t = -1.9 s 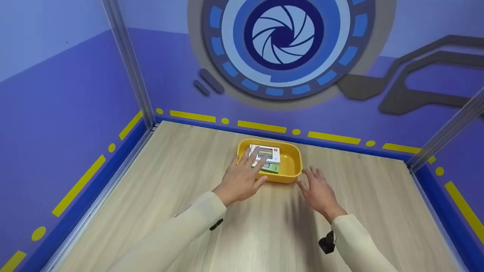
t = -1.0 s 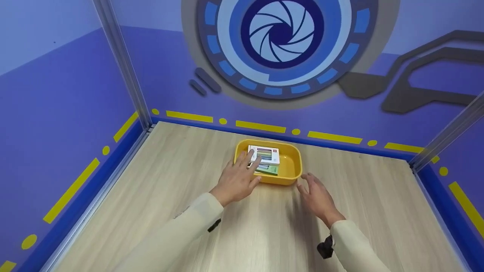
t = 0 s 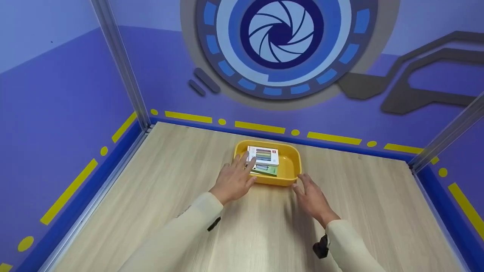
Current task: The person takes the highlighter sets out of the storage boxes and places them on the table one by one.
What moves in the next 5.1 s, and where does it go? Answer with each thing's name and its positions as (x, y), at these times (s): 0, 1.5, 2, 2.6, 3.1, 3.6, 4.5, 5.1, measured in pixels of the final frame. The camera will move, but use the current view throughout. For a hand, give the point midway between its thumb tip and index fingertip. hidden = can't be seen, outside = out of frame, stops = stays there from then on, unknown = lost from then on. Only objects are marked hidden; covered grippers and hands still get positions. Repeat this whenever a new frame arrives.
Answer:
yellow plastic storage box: (268, 162) (268, 162) (268, 162) (268, 162) (268, 163) (272, 168) (278, 175) (280, 177)
left hand: (259, 171) (252, 169) (248, 168) (245, 164) (244, 162) (245, 163) (247, 165) (249, 168)
right hand: (298, 180) (289, 180) (289, 180) (290, 181) (290, 185) (293, 190) (300, 200) (303, 202)

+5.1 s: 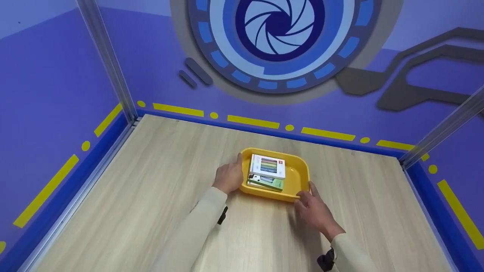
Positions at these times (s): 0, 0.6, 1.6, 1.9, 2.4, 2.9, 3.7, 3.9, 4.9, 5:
white highlighter set box: (268, 166) (268, 166) (268, 166) (268, 166) (268, 166) (268, 166) (259, 162) (259, 162) (262, 167) (264, 168)
right hand: (298, 200) (301, 192) (291, 176) (288, 175) (285, 174) (284, 172) (274, 170) (273, 169) (271, 178) (271, 178)

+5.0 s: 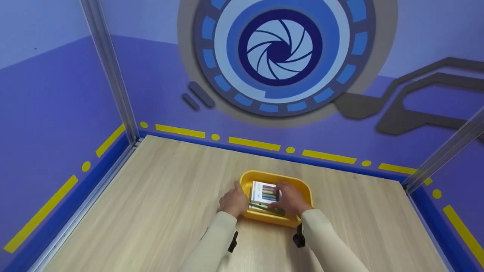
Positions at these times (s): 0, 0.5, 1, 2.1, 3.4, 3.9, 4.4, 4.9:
white highlighter set box: (268, 193) (268, 194) (269, 194) (283, 187) (311, 190) (319, 193) (327, 199) (324, 203)
right hand: (273, 202) (271, 200) (271, 198) (287, 194) (314, 197) (323, 200) (329, 205) (326, 208)

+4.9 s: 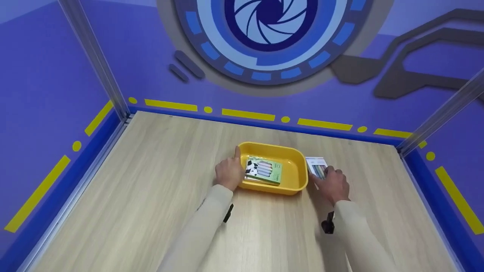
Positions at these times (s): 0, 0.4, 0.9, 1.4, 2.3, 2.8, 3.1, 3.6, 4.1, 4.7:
white highlighter set box: (318, 170) (319, 174) (320, 187) (312, 206) (274, 208) (252, 208) (240, 205) stops
green panda highlighter set box: (264, 170) (264, 170) (264, 170) (264, 170) (264, 170) (264, 170) (264, 170) (264, 170) (264, 170) (272, 163)
left hand: (241, 159) (240, 158) (239, 156) (239, 156) (249, 194) (246, 204) (234, 201) (249, 177) (250, 172) (261, 164)
right hand: (320, 175) (319, 179) (320, 192) (312, 209) (276, 210) (255, 211) (247, 207) (283, 184) (293, 183) (281, 173)

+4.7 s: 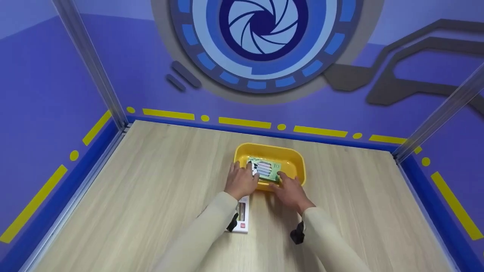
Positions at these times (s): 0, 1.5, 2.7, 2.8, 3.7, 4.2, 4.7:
green panda highlighter set box: (264, 169) (272, 169) (276, 198) (276, 200) (269, 216) stops
left hand: (257, 172) (274, 181) (277, 200) (277, 204) (273, 221) (276, 215) (267, 178)
right hand: (277, 180) (294, 166) (288, 184) (287, 187) (305, 184) stops

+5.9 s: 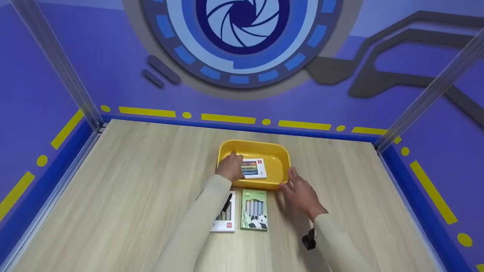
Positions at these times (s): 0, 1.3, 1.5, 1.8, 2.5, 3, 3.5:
white highlighter set box: (250, 168) (252, 170) (252, 170) (254, 166) (251, 153) (267, 178) hidden
left hand: (246, 173) (256, 169) (255, 170) (258, 167) (258, 158) (274, 182) unknown
right hand: (287, 178) (286, 178) (285, 178) (286, 178) (284, 176) (297, 175) unknown

